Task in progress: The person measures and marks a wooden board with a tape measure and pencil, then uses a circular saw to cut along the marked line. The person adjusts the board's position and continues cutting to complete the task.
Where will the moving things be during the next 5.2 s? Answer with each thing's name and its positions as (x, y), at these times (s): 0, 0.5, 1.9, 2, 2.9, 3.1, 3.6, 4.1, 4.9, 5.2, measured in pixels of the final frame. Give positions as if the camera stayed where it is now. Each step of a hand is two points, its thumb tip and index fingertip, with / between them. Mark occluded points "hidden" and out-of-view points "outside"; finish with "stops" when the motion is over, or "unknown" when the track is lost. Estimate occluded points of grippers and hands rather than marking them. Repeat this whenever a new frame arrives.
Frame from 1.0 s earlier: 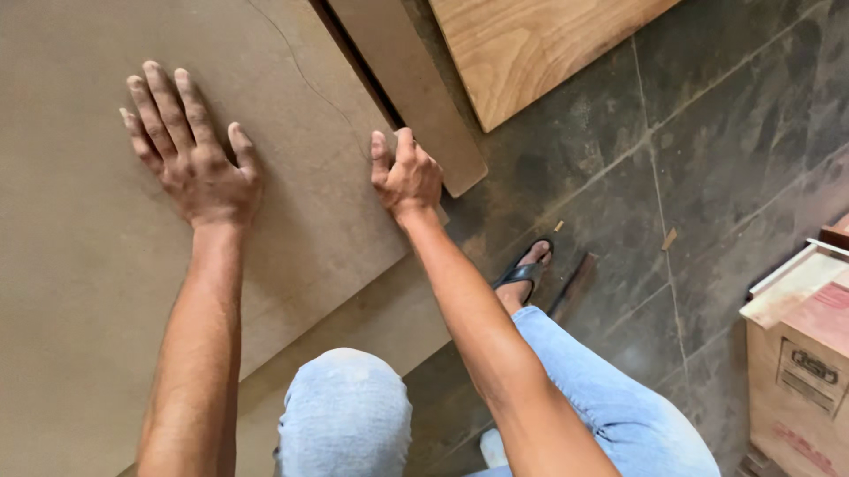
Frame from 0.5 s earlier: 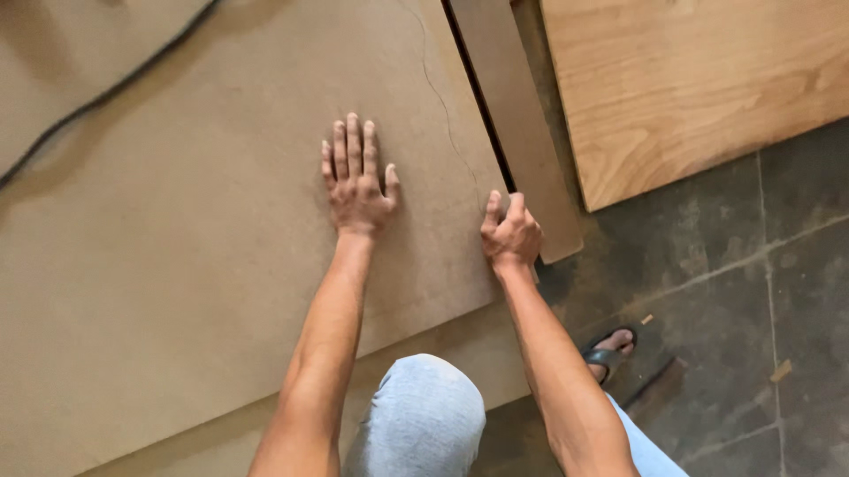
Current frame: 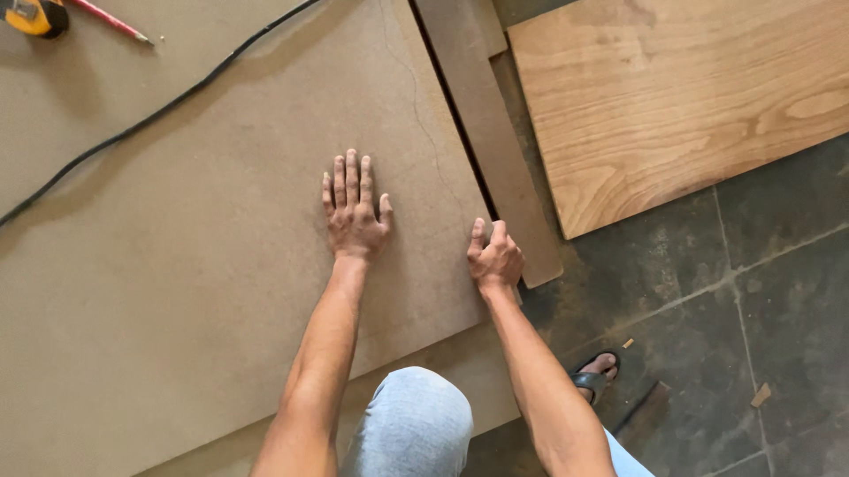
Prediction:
red pencil: (109, 19) (109, 19) (109, 19) (109, 19) (109, 19) (87, 1) outside (12, 234) outside outside
yellow and black tape measure: (34, 15) (34, 15) (34, 15) (34, 15) (34, 15) (34, 15) (34, 15) (88, 201) outside outside
left hand: (385, 200)/(365, 161) (383, 197)/(362, 158) (386, 194)/(362, 155) (386, 193)/(361, 155) (353, 172)/(315, 154) (359, 175)/(321, 158) (351, 225)/(316, 209) (312, 340)/(265, 345) outside outside
right hand: (478, 224)/(493, 231) (477, 220)/(492, 230) (449, 225)/(452, 194) (432, 206)/(430, 174) (241, 67)/(208, 23) (167, 25)/outside outside (110, 240)/(35, 223) outside outside

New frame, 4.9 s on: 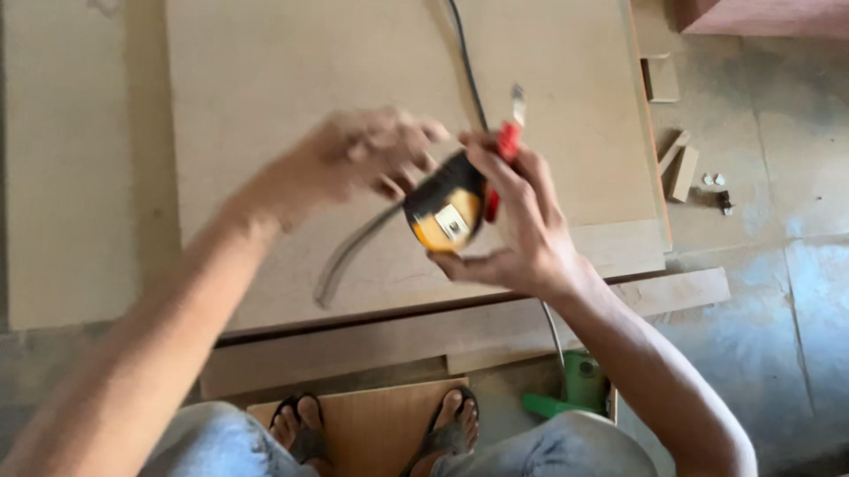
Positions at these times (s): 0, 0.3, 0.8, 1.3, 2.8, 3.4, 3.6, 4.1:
red pencil: (505, 152) (379, 91) (405, 155) (430, 151) (438, 160) (436, 153) stops
yellow and black tape measure: (447, 205) (357, 138) (373, 148) (371, 131) (384, 136) (379, 126) (378, 128) (373, 133)
left hand: (421, 154)/(437, 138) (337, 115)/(338, 99) (370, 144)/(346, 112) (350, 140)/(355, 119) (363, 149)/(355, 121) (354, 141)/(364, 117) (353, 141)/(366, 115) (357, 144)/(351, 128)
right hand: (434, 242)/(482, 141) (360, 180)/(378, 67) (403, 159)/(399, 137) (424, 152)/(420, 121) (438, 158)/(430, 132) (438, 151)/(429, 125) stops

